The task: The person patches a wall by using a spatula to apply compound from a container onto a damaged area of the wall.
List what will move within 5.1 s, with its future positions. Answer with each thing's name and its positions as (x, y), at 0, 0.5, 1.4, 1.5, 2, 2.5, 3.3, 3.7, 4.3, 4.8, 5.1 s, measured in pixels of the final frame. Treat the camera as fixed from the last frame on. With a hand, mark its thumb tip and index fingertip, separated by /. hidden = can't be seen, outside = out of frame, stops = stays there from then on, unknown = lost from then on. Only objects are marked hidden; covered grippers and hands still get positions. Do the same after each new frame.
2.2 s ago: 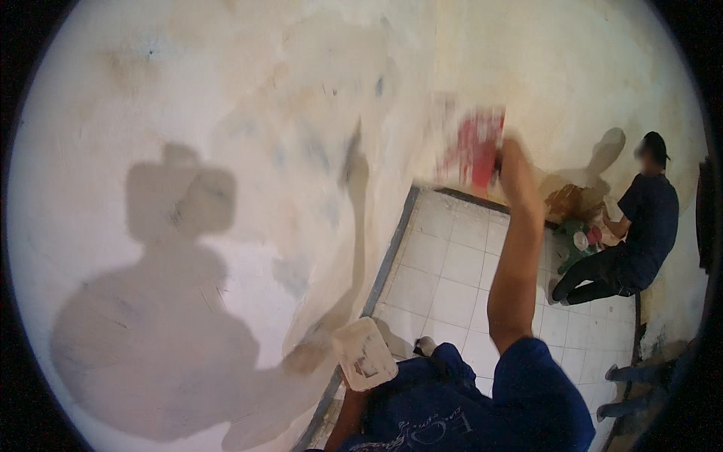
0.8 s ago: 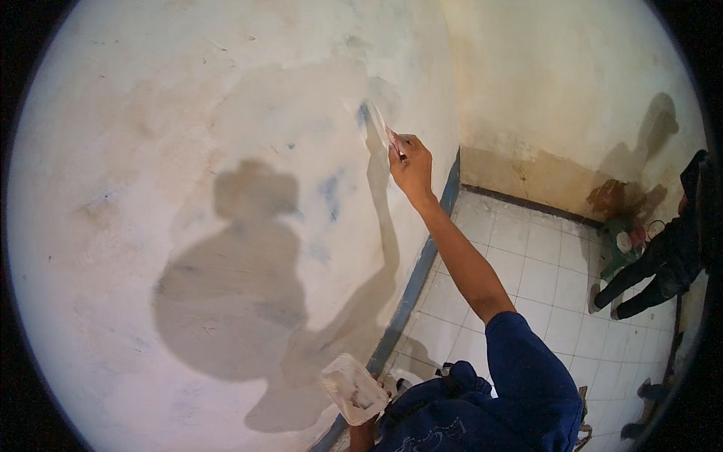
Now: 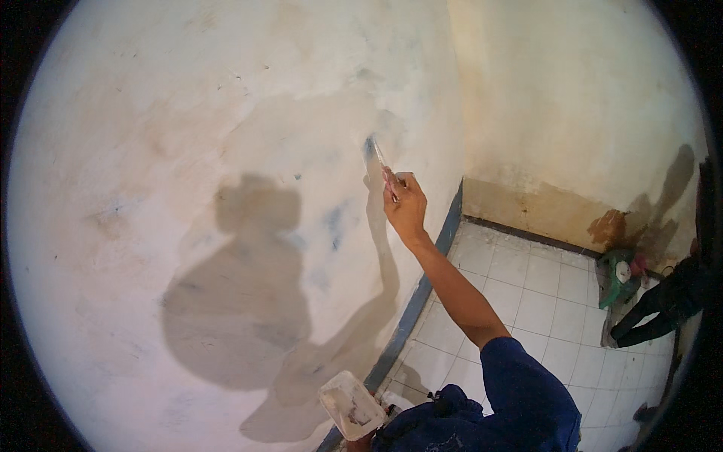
red putty spatula: (385, 167) (404, 177) (385, 157) (380, 156) (368, 120) (419, 116) (382, 154) (369, 119) (398, 135) (387, 264) (375, 268)
plastic container of compound: (351, 406) (343, 415) (347, 415) (346, 415) (341, 414) (340, 413) (345, 417) (343, 418) (344, 415) hidden hidden
left hand: (372, 406)/(358, 391) (337, 417)/(343, 404) (377, 413)/(360, 402) (375, 414)/(358, 404) (366, 415)/(354, 407) (364, 410)/(354, 404) (367, 415)/(353, 407) stops
right hand: (390, 188)/(387, 169) (399, 192)/(399, 183) (404, 137)/(408, 144) (394, 134)/(400, 139) (373, 94)/(378, 103) (431, 86)/(439, 105) (390, 131)/(394, 135) (376, 88)/(377, 98) (408, 103)/(418, 124) (394, 241)/(406, 247) (386, 247)/(396, 254)

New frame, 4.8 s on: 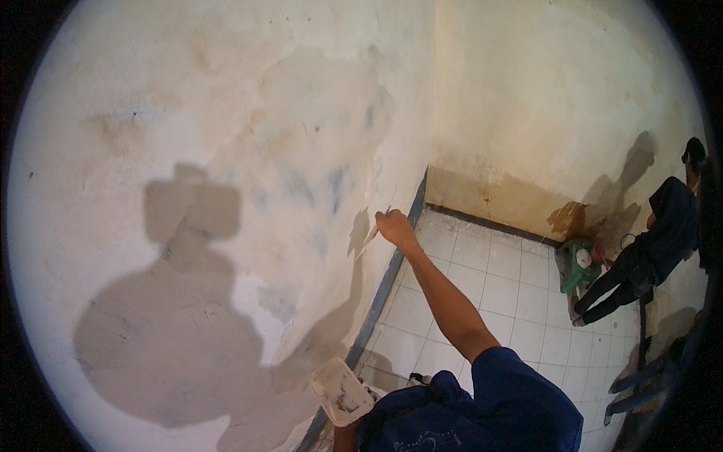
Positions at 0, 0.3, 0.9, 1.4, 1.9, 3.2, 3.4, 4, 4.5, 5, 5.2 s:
red putty spatula: (371, 236) (359, 240) (349, 227) (340, 205) (338, 184) (397, 89) (383, 169) (336, 100) (355, 99) (345, 98) (335, 127)
right hand: (378, 213)/(388, 221) (370, 219)/(378, 228) (359, 204)/(366, 213) (355, 175)/(359, 186) (349, 150)/(354, 162) (403, 63)/(407, 83) (394, 135)/(404, 152) (350, 70)/(355, 80) (369, 72)/(373, 77) (365, 66)/(368, 74) (347, 93)/(352, 101)

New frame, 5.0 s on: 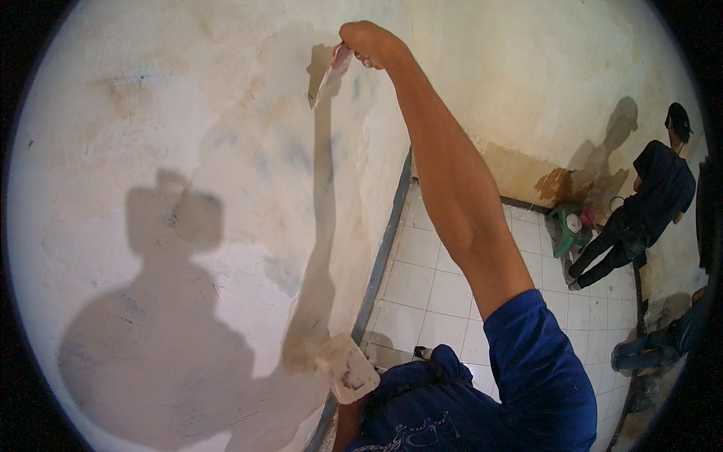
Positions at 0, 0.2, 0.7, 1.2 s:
red putty spatula: (332, 71) (324, 100) (301, 56) (345, 137)
left hand: (351, 374)/(351, 355) (361, 371)/(354, 353) (377, 375)/(362, 357) (357, 373)/(358, 351)
right hand: (349, 40)/(353, 47) (334, 67)/(339, 73) (306, 24)/(312, 35) (350, 96)/(356, 109)

